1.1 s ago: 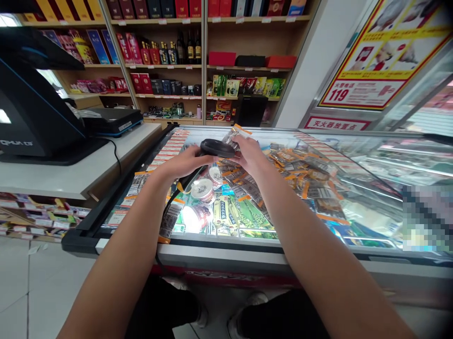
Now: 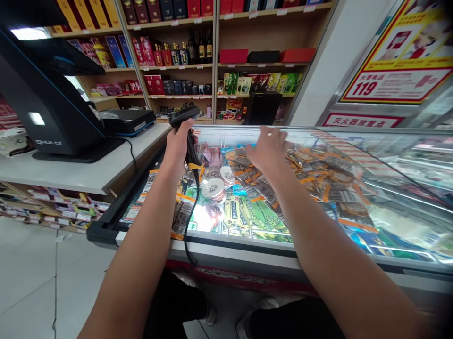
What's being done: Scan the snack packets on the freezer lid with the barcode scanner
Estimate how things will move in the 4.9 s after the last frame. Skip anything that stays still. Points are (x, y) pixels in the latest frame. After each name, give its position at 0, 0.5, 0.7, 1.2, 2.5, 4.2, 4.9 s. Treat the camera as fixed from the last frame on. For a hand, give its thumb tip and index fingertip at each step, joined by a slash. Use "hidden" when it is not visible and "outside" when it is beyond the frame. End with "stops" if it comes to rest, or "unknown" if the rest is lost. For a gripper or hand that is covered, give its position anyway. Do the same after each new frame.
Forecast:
black barcode scanner: (188, 130) (188, 131) (190, 131) (210, 141) (213, 146) (188, 129) (223, 151)
orange-edged snack packet: hidden (205, 174) (209, 162) (228, 149) (243, 147) hidden hidden
orange-edged snack packet: hidden hidden hidden hidden hidden (210, 149) (255, 139)
left hand: (193, 118)/(192, 131) (192, 116)/(191, 131) (196, 116)/(193, 132) (220, 141)/(214, 151) (224, 137)/(220, 154) (189, 109)/(195, 127) (233, 146)/(229, 159)
right hand: (243, 148)/(254, 133) (197, 180)/(200, 164) (209, 172)/(208, 159) (235, 141)/(237, 130) (250, 136)/(248, 133) (208, 152)/(211, 142) (251, 143)/(254, 131)

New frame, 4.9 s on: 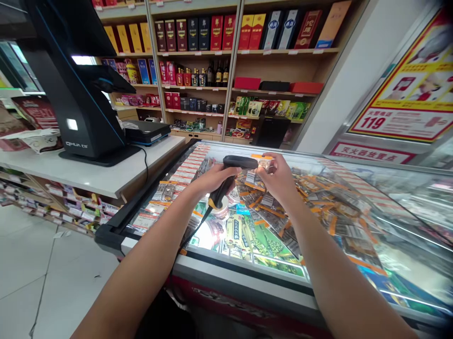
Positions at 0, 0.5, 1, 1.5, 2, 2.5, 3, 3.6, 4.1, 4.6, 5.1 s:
black barcode scanner: (232, 172) (217, 151) (164, 166) (190, 207) (206, 206) (181, 177) (167, 174) (177, 184) (183, 189) (184, 189) (160, 167)
orange-edged snack packet: hidden hidden (183, 224) (230, 183) (239, 179) (245, 179) hidden hidden hidden hidden hidden
orange-edged snack packet: hidden hidden hidden hidden hidden hidden (177, 209) (216, 172) (221, 170) (221, 170) hidden
left hand: (242, 170)/(237, 181) (225, 143)/(224, 154) (169, 158)/(173, 170) (196, 211)/(188, 218) (212, 211)/(202, 219) (185, 171)/(189, 180) (169, 165)/(176, 174) (176, 180)/(178, 192) (184, 192)/(183, 199) (185, 193)/(182, 200) (156, 157)/(168, 169)
right hand: (259, 167)/(262, 156) (275, 170)/(287, 157) (181, 228)/(193, 210) (230, 174)/(232, 173) (241, 166)/(242, 165) (242, 182)/(248, 173) (167, 220)/(182, 202) (216, 167)/(222, 167) (222, 164)/(228, 165) (223, 164)/(229, 165) (212, 177)/(225, 159)

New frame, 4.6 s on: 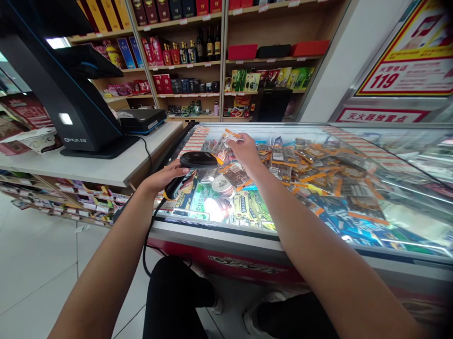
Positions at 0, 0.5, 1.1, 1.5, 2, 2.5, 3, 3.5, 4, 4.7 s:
black barcode scanner: (190, 168) (163, 149) (152, 144) (180, 159) (185, 163) (181, 160) (242, 132) (291, 143) (269, 161) (272, 161)
orange-edged snack packet: hidden hidden (177, 170) (214, 163) (219, 161) (226, 162) hidden hidden hidden hidden
orange-edged snack packet: hidden hidden hidden hidden hidden hidden hidden (228, 164) (211, 163) (188, 163)
left hand: (191, 171)/(189, 179) (157, 138)/(171, 150) (143, 134)/(161, 145) (180, 157)/(181, 170) (186, 160)/(189, 174) (183, 155)/(186, 169) (246, 128)/(240, 131) (229, 158)/(220, 158) unknown
right hand: (226, 140)/(232, 141) (215, 155)/(227, 135) (171, 174)/(171, 166) (213, 158)/(209, 146) (218, 156)/(215, 145) (227, 158)/(225, 148) (236, 132)/(228, 133) (292, 125)/(281, 143) (259, 157)/(264, 168) (260, 156)/(264, 166)

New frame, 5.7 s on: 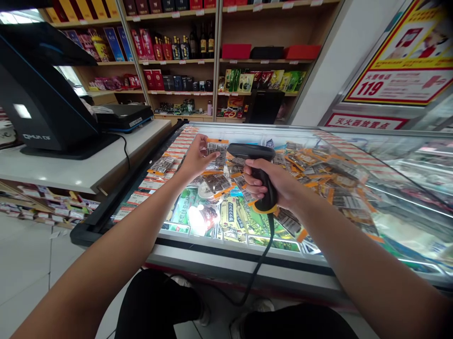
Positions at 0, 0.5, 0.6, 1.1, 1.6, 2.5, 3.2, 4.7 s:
black barcode scanner: (258, 168) (259, 166) (259, 167) (257, 169) (253, 177) (266, 162) (258, 170) (252, 173)
orange-edged snack packet: (216, 155) (185, 146) (175, 157) (170, 160) hidden hidden hidden hidden
orange-edged snack packet: (218, 184) (218, 184) (218, 184) (218, 178) (199, 155) hidden hidden hidden
orange-edged snack packet: hidden hidden hidden hidden hidden (238, 177) (222, 166) hidden
left hand: (220, 153)/(210, 145) (186, 150)/(181, 139) (177, 154)/(171, 142) (217, 175)/(211, 160) (201, 161)/(200, 144) (237, 180)/(234, 175) (217, 165)/(215, 157) (216, 165)/(220, 160)
right hand: (246, 162)/(252, 174) (247, 161)/(251, 170) (247, 161)/(250, 170) (244, 166)/(249, 175) (240, 176)/(252, 186) (254, 156)/(257, 164) (244, 170)/(255, 179) (239, 171)/(240, 178)

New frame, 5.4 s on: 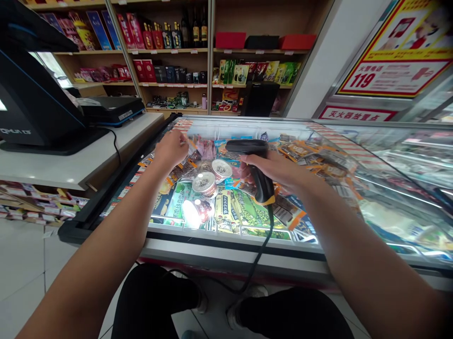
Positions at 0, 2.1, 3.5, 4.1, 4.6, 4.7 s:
black barcode scanner: (255, 161) (250, 167) (254, 159) (259, 150) (254, 158) (253, 162)
left hand: (188, 146)/(186, 143) (177, 140)/(180, 131) (213, 154)/(209, 145) (199, 149)/(195, 137) (221, 161)/(217, 159) (220, 162)/(215, 152)
right hand: (239, 159)/(244, 167) (238, 164)/(247, 175) (241, 154)/(245, 166) (250, 142)/(248, 152) (243, 153)/(245, 161) (241, 157)/(244, 166)

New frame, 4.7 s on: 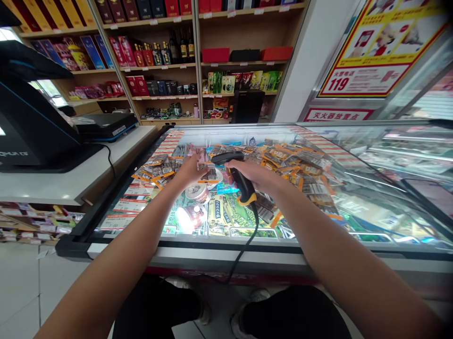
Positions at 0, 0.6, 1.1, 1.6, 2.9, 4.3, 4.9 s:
black barcode scanner: (235, 168) (235, 171) (230, 167) (241, 163) (248, 153) (259, 144) (246, 164)
orange-edged snack packet: (209, 172) (199, 160) hidden hidden hidden hidden hidden
orange-edged snack packet: hidden hidden hidden hidden hidden (236, 162) (208, 157)
left hand: (208, 169)/(203, 160) (197, 164)/(194, 151) (204, 168)/(201, 161) (202, 165)/(199, 149) (218, 154)/(209, 137) (240, 166)/(229, 158) (205, 157)/(203, 145)
right hand: (224, 164)/(228, 172) (224, 167)/(228, 177) (221, 161)/(223, 173) (229, 162)/(233, 170) (241, 149)/(241, 155) (252, 137)/(253, 144) (233, 162)/(240, 170)

